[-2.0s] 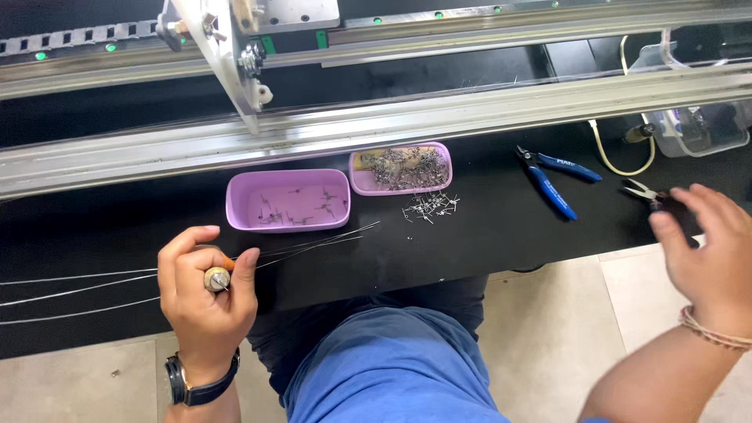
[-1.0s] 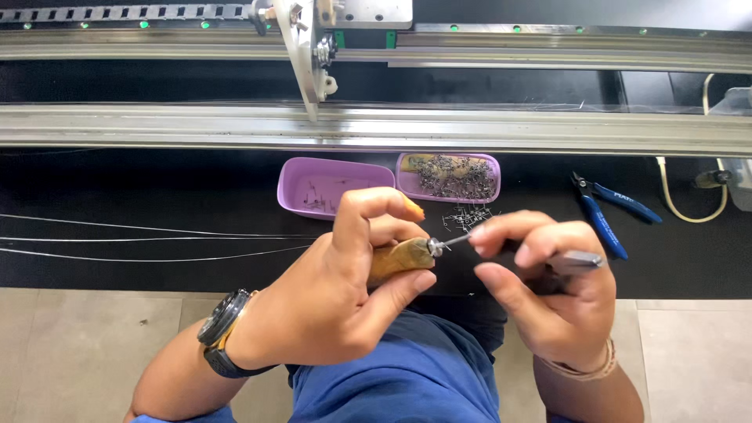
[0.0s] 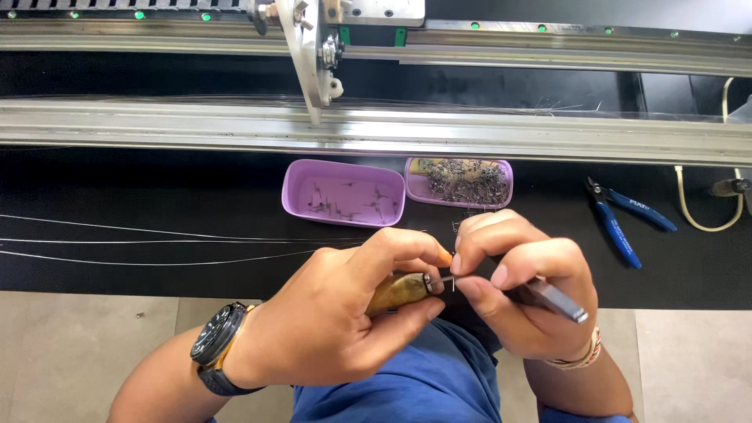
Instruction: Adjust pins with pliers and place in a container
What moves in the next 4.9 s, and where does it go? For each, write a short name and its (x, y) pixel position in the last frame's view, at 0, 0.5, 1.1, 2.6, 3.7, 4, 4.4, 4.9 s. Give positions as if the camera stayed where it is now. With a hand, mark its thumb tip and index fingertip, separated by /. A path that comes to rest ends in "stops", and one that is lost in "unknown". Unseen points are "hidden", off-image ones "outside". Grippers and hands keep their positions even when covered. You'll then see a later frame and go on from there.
wooden-handled awl: (399, 290) (394, 276) (387, 247) (388, 281) (385, 263) (380, 266) (377, 259) (360, 276)
black-handled flat-nose pliers: (535, 290) (533, 261) (492, 265) (499, 303) (494, 294) (495, 295) (478, 299) (516, 307)
small coiled wire pin: (454, 282) (459, 257) (465, 228) (454, 269) (455, 240) (451, 243) (448, 254) (417, 262)
left hand: (433, 309)/(439, 259) (445, 294)/(461, 257) (433, 265)/(458, 215) (435, 302)/(447, 262) (426, 276)/(445, 229) (424, 281)/(439, 242) (430, 269)/(436, 248) (418, 293)/(411, 256)
right hand: (467, 283)/(503, 281) (509, 292)/(530, 256) (486, 297)/(508, 232) (506, 329)/(489, 263) (500, 328)/(475, 256) (502, 329)/(495, 260) (487, 327)/(477, 263) (516, 345)/(496, 273)

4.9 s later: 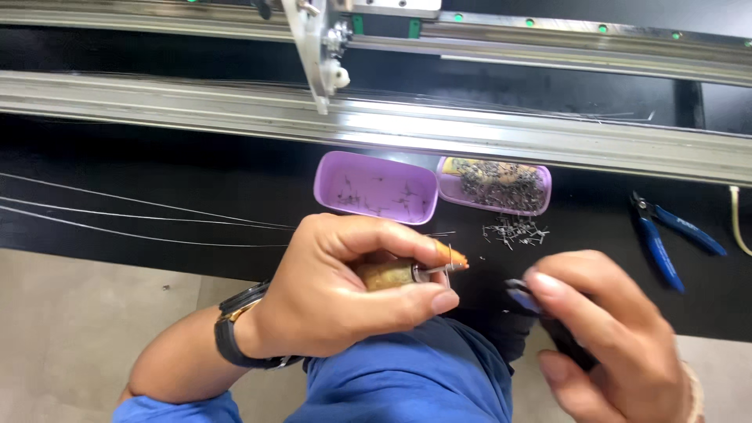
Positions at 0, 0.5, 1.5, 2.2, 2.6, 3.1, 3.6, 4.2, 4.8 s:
wooden-handled awl: (389, 275) hidden hidden (389, 239) (386, 236) (355, 221) (386, 253) (453, 286) (488, 312)
black-handled flat-nose pliers: (550, 323) (521, 338) (510, 350) (505, 279) (527, 277) (569, 250) (569, 259) (622, 249) (638, 347)
small coiled wire pin: (450, 267) (403, 358) (416, 367) (463, 227) (453, 229) hidden hidden hidden hidden
small coiled wire pin: hidden hidden hidden hidden hidden hidden hidden (567, 244) (539, 245)
left hand: (449, 298)/(443, 259) (406, 364)/(411, 331) (401, 389)/(416, 355) (447, 259)/(461, 225) (443, 257)/(456, 227) (377, 212)/(392, 165) (410, 250)/(425, 210) (495, 296)/(512, 259) (536, 319)/(552, 280)
right hand: (546, 362)/(531, 285) (528, 366)/(479, 339) (481, 346)/(459, 346) (505, 312)/(500, 240) (517, 315)/(520, 234) (573, 252)/(562, 243) (582, 261)/(558, 247) (568, 243)/(581, 227) (566, 295)/(618, 304)

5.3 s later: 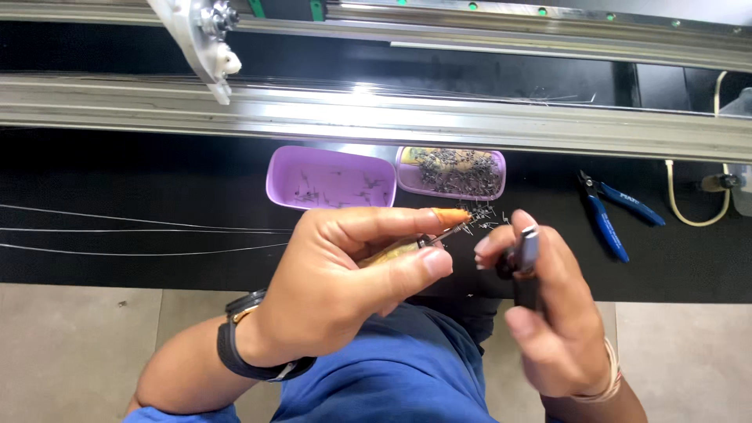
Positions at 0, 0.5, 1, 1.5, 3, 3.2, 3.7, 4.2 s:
wooden-handled awl: (395, 253) (388, 264) (377, 272) (379, 276) (374, 273) (370, 285) (323, 310) hidden
black-handled flat-nose pliers: (524, 274) (490, 275) (503, 296) (507, 302) (478, 306) (478, 322) (507, 320) (453, 333)
small coiled wire pin: (463, 228) (468, 243) (455, 253) (463, 258) (446, 263) (449, 295) (379, 320) (359, 367)
left hand: (443, 258)/(458, 216) (444, 278)/(459, 234) (427, 294)/(436, 252) (438, 300)/(450, 261) (428, 284)/(435, 254) (428, 301)/(423, 285) (394, 318)/(384, 287) (346, 382)/(357, 346)
right hand: (526, 307)/(514, 217) (483, 304)/(503, 248) (512, 330)/(504, 254) (514, 342)/(497, 267) (489, 336)/(483, 269) (494, 354)/(471, 291) (510, 349)/(496, 306) (438, 343)/(416, 344)

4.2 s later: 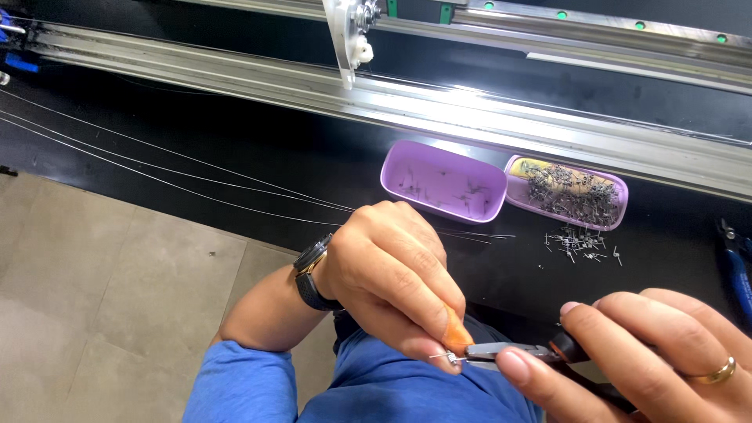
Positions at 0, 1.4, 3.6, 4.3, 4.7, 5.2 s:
wooden-handled awl: hidden (452, 235) hidden (574, 284) (569, 287) (509, 253)
black-handled flat-nose pliers: (552, 351) (559, 293) (740, 265) (698, 268) (685, 274) (637, 310)
small coiled wire pin: (452, 357) (526, 236) hidden hidden hidden hidden
small coiled wire pin: hidden hidden (670, 282) (636, 286) (621, 271) (599, 250)
left hand: (447, 365)/(461, 335) (507, 253)/(526, 232) unknown
right hand: (531, 358)/(510, 352) (563, 327)/(560, 259) (676, 289)/(705, 255) (650, 294)/(663, 259) (642, 289)/(656, 261) (621, 341)/(655, 254)

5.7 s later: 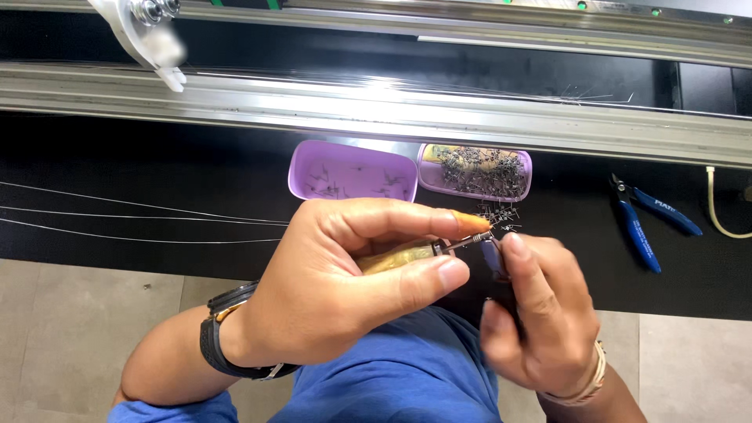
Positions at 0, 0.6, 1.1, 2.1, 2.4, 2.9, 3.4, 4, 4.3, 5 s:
wooden-handled awl: (401, 256) (397, 268) (391, 269) (378, 272) (382, 268) (370, 273) (364, 258) (357, 241) (354, 232) (371, 235)
black-handled flat-nose pliers: (501, 275) (506, 294) (520, 299) (497, 305) (490, 303) (528, 310) (497, 343) (483, 337) (519, 272) (483, 270)
small coiled wire pin: (479, 237) (481, 251) (469, 262) (458, 254) (461, 258) (435, 263) (379, 361) (396, 359) (419, 221) (446, 222)
left hand: (456, 277)/(476, 230) (451, 286)/(464, 248) (436, 264)/(449, 239) (434, 290)/(447, 253) (442, 280)/(449, 253) (432, 291)/(429, 257) (381, 375)/(384, 337) (379, 385)/(384, 350) (418, 252)/(422, 221) (427, 246)/(441, 220)
right hand: (495, 309)/(518, 249) (508, 327)/(510, 255) (505, 335)/(526, 262) (499, 346)/(500, 268) (497, 337)/(491, 266) (526, 350)/(513, 277) (483, 348)/(461, 354) (479, 336)/(441, 339) (511, 305)/(511, 238) (493, 308)/(488, 238)

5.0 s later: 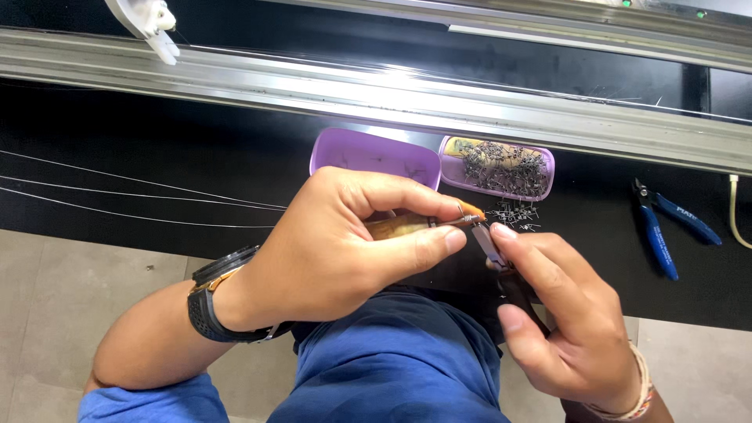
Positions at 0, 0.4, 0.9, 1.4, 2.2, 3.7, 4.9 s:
wooden-handled awl: (398, 227) (396, 230) (394, 233) (430, 263) (472, 274) (465, 286) (435, 255)
black-handled flat-nose pliers: (503, 268) (596, 244) (537, 232) (538, 231) (610, 248) (593, 305) (536, 298)
small coiled wire pin: hidden hidden hidden hidden (557, 257) (527, 282) (514, 246)
left hand: (455, 241)/(470, 216) (367, 182)/(385, 149) (415, 226)/(431, 186) (454, 263)/(474, 227) (499, 284)/(519, 243) (510, 309)/(520, 229) (490, 277)/(509, 236)
right hand: (511, 307)/(510, 236) (585, 235)/(583, 226) (557, 243)/(532, 224) (553, 245)/(532, 223) (562, 253)/(576, 233) (535, 284)/(560, 277) (538, 320)/(538, 254)

